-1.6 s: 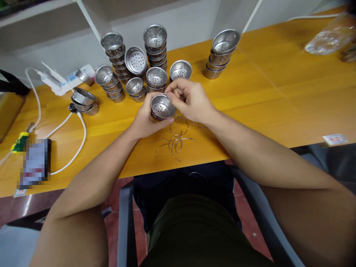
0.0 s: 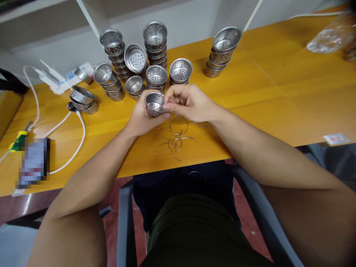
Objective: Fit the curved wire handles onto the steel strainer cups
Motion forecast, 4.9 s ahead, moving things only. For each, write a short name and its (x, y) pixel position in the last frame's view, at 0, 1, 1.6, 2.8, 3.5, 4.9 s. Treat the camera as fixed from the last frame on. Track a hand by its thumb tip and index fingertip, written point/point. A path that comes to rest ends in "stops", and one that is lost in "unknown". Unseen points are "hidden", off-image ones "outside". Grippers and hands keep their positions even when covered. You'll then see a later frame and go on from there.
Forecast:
steel strainer cup: (156, 105) (191, 51) (181, 66) (188, 62) stops
curved wire handle: (197, 173) (197, 173) (197, 173) (197, 173) hidden (186, 102)
left hand: (168, 120)/(159, 94) (165, 112)/(150, 82) (164, 111)/(152, 85) (161, 114)/(164, 109) (160, 118)/(162, 115) (157, 111)/(159, 106)
right hand: (160, 116)/(165, 107) (178, 74)/(185, 65) (172, 89)/(174, 68) (181, 66)/(186, 47) (196, 175)/(188, 178) (184, 105)/(186, 105)

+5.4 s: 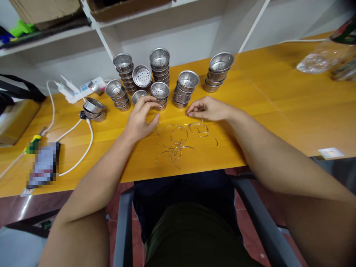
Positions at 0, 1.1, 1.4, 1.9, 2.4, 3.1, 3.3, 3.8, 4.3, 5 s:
steel strainer cup: (142, 76) (147, 74) (148, 75) (148, 76) (146, 73) (121, 71) (109, 92) (113, 111) (144, 116) (163, 109)
steel strainer cup: hidden hidden hidden hidden hidden (129, 72) (121, 96) (121, 116) (150, 119) (145, 117)
steel strainer cup: hidden hidden hidden hidden hidden (137, 71) (135, 101) (129, 121) (127, 121) (123, 121)
left hand: (156, 115)/(160, 107) (156, 94)/(151, 76) (160, 90)/(153, 77) (156, 89)/(146, 65) (154, 85)/(143, 63) (136, 88)/(123, 62) (136, 105)/(117, 94) (125, 118)/(119, 111) (150, 128)/(147, 112) (173, 125)/(163, 97)

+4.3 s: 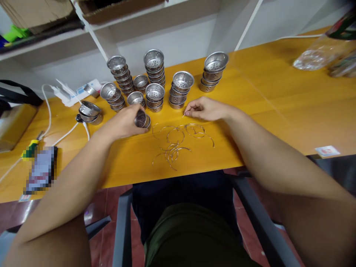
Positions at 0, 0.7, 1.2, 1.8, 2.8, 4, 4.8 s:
steel strainer cup: (140, 119) (158, 111) (162, 115) (160, 115) (160, 112) (161, 118) (157, 118)
steel strainer cup: (146, 121) (140, 120) (135, 119) stops
curved wire handle: (184, 115) (185, 114) (182, 108) (184, 103) (171, 98) (167, 112) (163, 119)
left hand: (146, 130)/(144, 114) (169, 127)/(158, 99) (172, 127)/(160, 108) (169, 127)/(158, 107) (166, 128)/(158, 104) (175, 130)/(162, 109) (166, 124)/(162, 111)
right hand: (184, 117)/(185, 116) (182, 117)/(186, 116) (175, 114)/(181, 112) (177, 109)/(180, 106) (164, 99)/(169, 100) (164, 113)/(164, 111) (160, 124)/(163, 119)

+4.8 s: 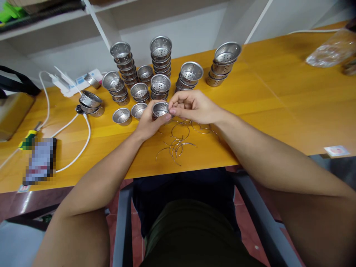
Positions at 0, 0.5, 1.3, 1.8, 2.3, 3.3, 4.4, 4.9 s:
steel strainer cup: (161, 111) (161, 112) (161, 112) (160, 108) (161, 108) (209, 92) stops
steel strainer cup: (139, 111) (139, 111) (139, 111) (139, 111) (139, 111) (141, 111) (159, 106) (154, 101)
left hand: (171, 118)/(166, 104) (173, 124)/(165, 103) (174, 124)/(164, 102) (174, 121)/(160, 98) (175, 124)/(160, 97) (147, 117)/(137, 104) (168, 121)/(157, 96) (157, 115)/(149, 92)
right hand: (166, 116)/(169, 112) (164, 122)/(170, 114) (164, 123)/(168, 115) (169, 114)/(164, 113) (164, 124)/(164, 113) (216, 95)/(216, 92) (189, 112)/(189, 109) (183, 114)/(184, 110)

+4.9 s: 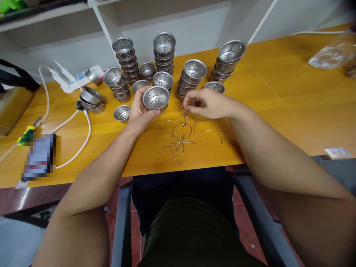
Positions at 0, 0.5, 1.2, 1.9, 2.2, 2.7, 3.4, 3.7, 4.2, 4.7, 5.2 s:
steel strainer cup: (156, 99) (155, 102) (160, 101) (172, 111) (172, 110) (171, 112) (165, 109) (165, 109) (161, 106) (171, 105) (223, 78)
curved wire handle: (186, 113) (186, 108) (187, 93) (178, 103) (177, 102) (174, 107) (172, 113) (170, 113) hidden hidden hidden
left hand: (159, 112)/(150, 89) (166, 116)/(154, 92) (166, 118)/(157, 93) (175, 129)/(170, 102) (175, 128)/(170, 102) (183, 125)/(173, 103) (177, 124)/(168, 101) (176, 123)/(169, 100) (176, 118)/(162, 97) (179, 127)/(165, 92) (166, 110)/(155, 86)
right hand: (184, 112)/(186, 108) (183, 108)/(187, 103) (176, 93)/(184, 92) (165, 102)/(173, 103) (165, 100)/(172, 102) (166, 103)/(172, 103) (171, 117)/(175, 109) (171, 118)/(171, 111) (168, 121)/(163, 116) (167, 122)/(162, 91) (217, 93)/(214, 74)

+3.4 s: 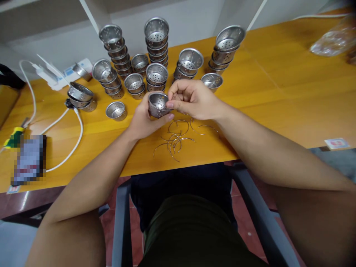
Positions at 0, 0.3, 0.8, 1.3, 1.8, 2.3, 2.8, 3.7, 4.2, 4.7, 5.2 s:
steel strainer cup: (159, 105) (160, 105) (155, 102) (166, 100) (221, 69) (218, 73) (214, 77) stops
steel strainer cup: (116, 111) (116, 111) (116, 111) (116, 111) (116, 111) (116, 108) (140, 100) (155, 102) stops
curved wire handle: hidden hidden hidden hidden hidden hidden (187, 115) (186, 116) (184, 116) (187, 101) (191, 96)
left hand: (173, 120)/(163, 96) (172, 119)/(164, 95) (172, 114)/(157, 92) (176, 124)/(160, 86) (161, 106)/(148, 79) (125, 115)/(105, 103) (154, 117)/(138, 84) (161, 118)/(153, 91) stops
right hand: (165, 114)/(170, 104) (165, 114)/(165, 106) (164, 117)/(158, 113) (163, 119)/(155, 85) (214, 85)/(211, 66) unknown

